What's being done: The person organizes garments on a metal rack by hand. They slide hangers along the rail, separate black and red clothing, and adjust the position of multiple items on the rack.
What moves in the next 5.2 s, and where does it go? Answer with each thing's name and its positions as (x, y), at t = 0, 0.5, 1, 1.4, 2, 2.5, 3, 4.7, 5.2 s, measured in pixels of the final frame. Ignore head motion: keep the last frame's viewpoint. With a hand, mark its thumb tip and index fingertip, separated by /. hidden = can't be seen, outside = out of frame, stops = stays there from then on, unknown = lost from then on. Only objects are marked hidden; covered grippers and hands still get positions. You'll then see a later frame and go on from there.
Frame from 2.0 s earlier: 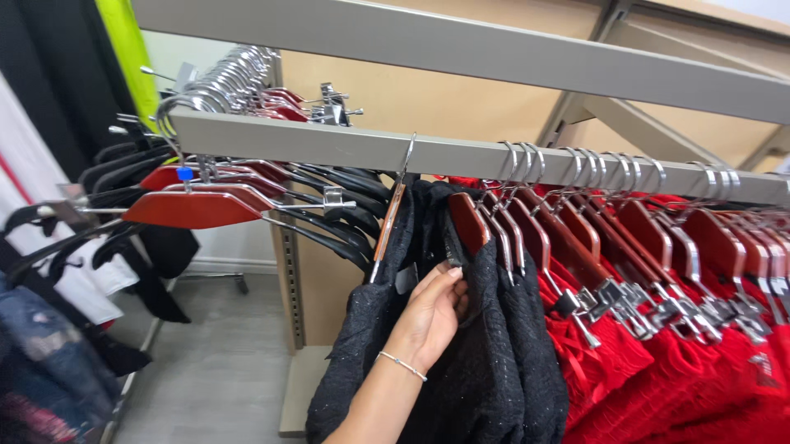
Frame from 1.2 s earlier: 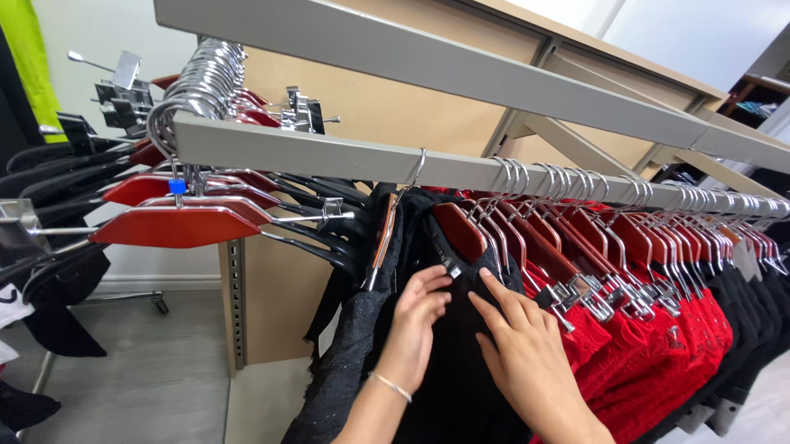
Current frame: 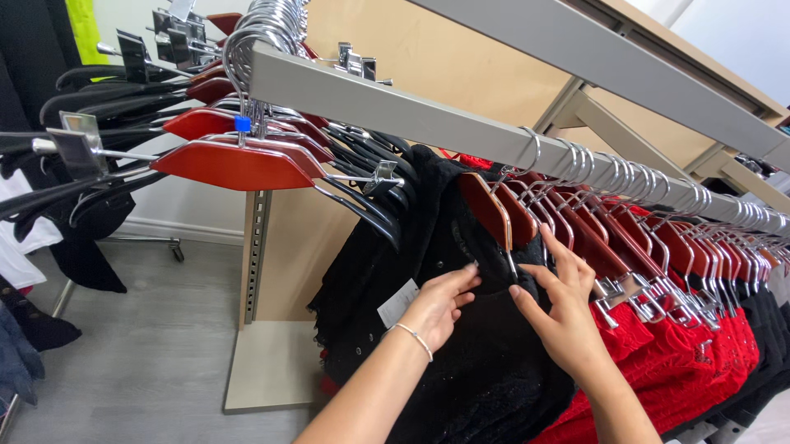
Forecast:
black sparkly garment on wooden hanger with paper tag: (451, 339) (460, 340) (440, 328) (406, 329) (452, 327) (439, 340) (477, 313) (488, 318) (531, 334)
black sparkly garment on wooden hanger: (537, 339) (537, 339) (491, 338) (457, 310) (487, 320) (476, 322) (513, 318) (542, 336) (580, 352)
black sparkly garment on dark red hanger: (550, 310) (550, 310) (550, 310) (525, 321) (545, 302) (523, 285) (594, 307) hidden hidden
black sparkly garment on dark red hanger: (575, 315) (575, 315) (575, 315) (575, 315) (558, 309) (537, 305) (594, 316) (632, 376) (632, 376)
left hand: (473, 265)/(479, 270) (467, 275)/(471, 276) (535, 284)/(551, 277) (465, 274)/(477, 278) (512, 270)/(541, 264) (487, 260)/(498, 270) (513, 285)/(531, 268) (549, 187)/(537, 146) (587, 187)/(567, 147)
right hand: (515, 291)/(513, 274) (514, 293)/(515, 274) (529, 332)/(529, 303) (561, 329)/(560, 299) (554, 330)/(549, 295) (559, 312)/(550, 298) (548, 262)/(553, 220) unknown

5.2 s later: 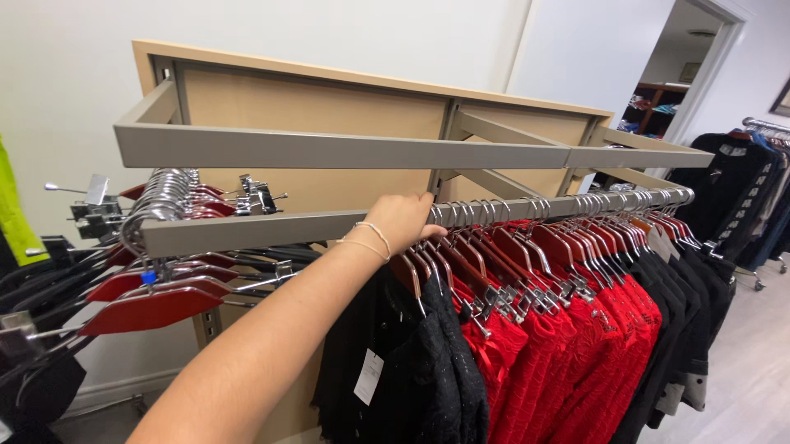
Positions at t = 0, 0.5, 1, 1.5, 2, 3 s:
black sparkly garment on wooden hanger with paper tag: (405, 364) (403, 321) (403, 321) (403, 321) (390, 389) (423, 406)
black sparkly garment on wooden hanger: (442, 364) (423, 324) stops
black sparkly garment on dark red hanger: (479, 376) (420, 363) (380, 354) (357, 384) (348, 412) (371, 410)
left hand: (445, 232)/(421, 207) (390, 208)/(377, 222) (397, 216)/(390, 195) (385, 241)/(370, 227) (384, 243)/(354, 232) (398, 235)/(370, 218)

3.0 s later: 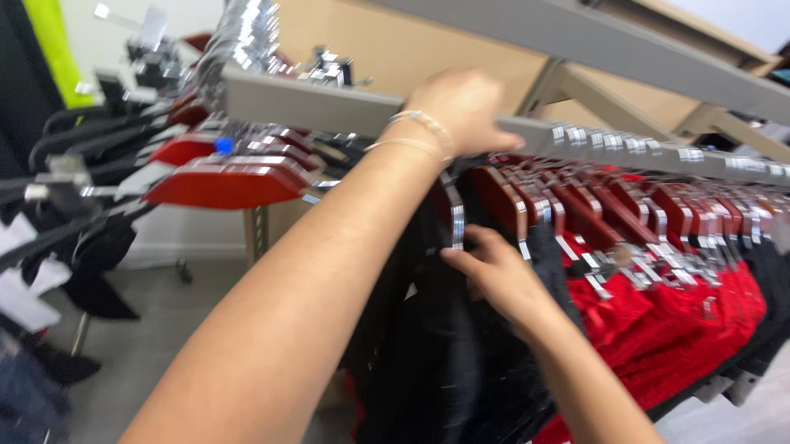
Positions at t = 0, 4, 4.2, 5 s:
black sparkly garment on wooden hanger with paper tag: (506, 352) (420, 303) (423, 306) (435, 309)
black sparkly garment on wooden hanger: (543, 321) (460, 305) (465, 307) (480, 309)
black sparkly garment on dark red hanger: (438, 339) hidden (512, 372) (537, 331)
left hand: (521, 147)/(483, 119) (526, 150)/(493, 120) stops

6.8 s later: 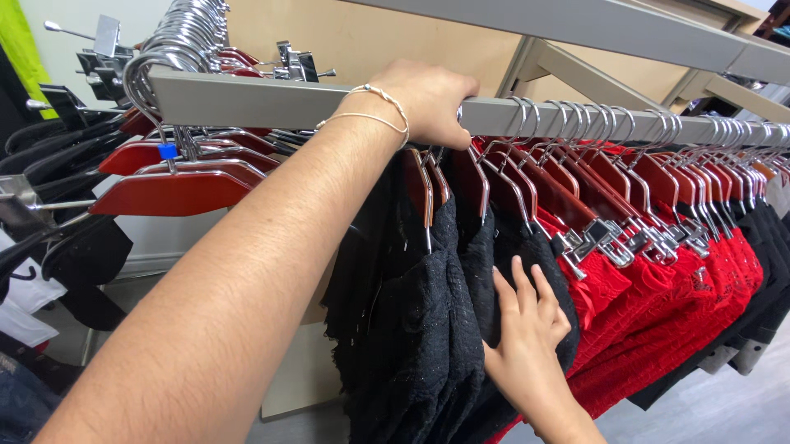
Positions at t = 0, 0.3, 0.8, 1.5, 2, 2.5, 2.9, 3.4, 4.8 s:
black sparkly garment on wooden hanger: (459, 314) (459, 314) (459, 314) (461, 308) (472, 310) (475, 316) (476, 321) (463, 312) (443, 312)
black sparkly garment on dark red hanger: (484, 290) (486, 294) (496, 298) (477, 275) (444, 302) (444, 302) (444, 302) (444, 302) (456, 296)
black sparkly garment on dark red hanger: (531, 302) (531, 305) (514, 286) stops
left hand: (463, 139)/(459, 113) (463, 138)/(459, 112) (485, 158)/(457, 108) (441, 142)/(454, 114) (452, 155)/(466, 112) (453, 150)/(467, 110) (457, 150)/(471, 104) (447, 141)/(463, 110) (441, 141)/(454, 113)
right hand: (469, 333)/(494, 271) (466, 333)/(492, 273) (486, 305)/(492, 262) (503, 285)/(501, 248) (492, 269)/(480, 237) (477, 268)/(463, 224) (442, 232)/(480, 208) (443, 235)/(441, 214) (460, 307)/(473, 260)

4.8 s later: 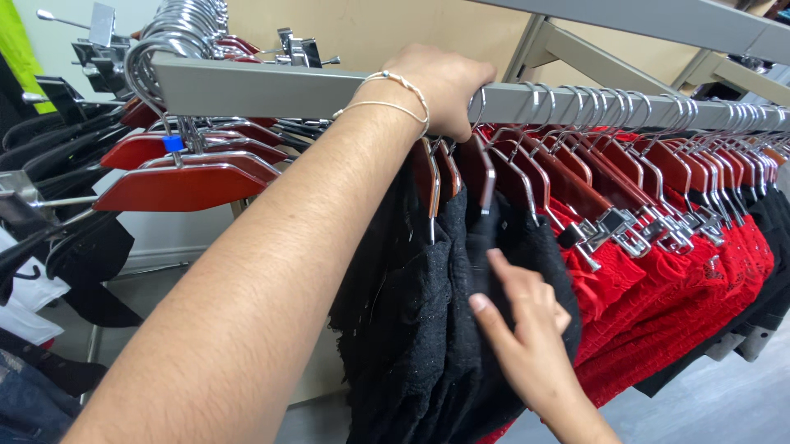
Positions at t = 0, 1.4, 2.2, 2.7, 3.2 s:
black sparkly garment on wooden hanger with paper tag: (397, 308) (397, 308) (397, 308) (425, 321) (432, 321)
black sparkly garment on wooden hanger: (457, 308) (457, 308) (493, 307) (508, 286) (508, 286)
black sparkly garment on dark red hanger: (488, 296) (522, 306) (530, 282) stops
left hand: (458, 131)/(470, 102) (459, 131)/(466, 100) (465, 135)/(489, 81) (487, 150)/(514, 76) (502, 146)/(506, 75)
right hand: (479, 303)/(491, 254) (519, 281)/(519, 248) (515, 277)/(510, 225) (449, 292)/(478, 237) (503, 278)/(505, 231)

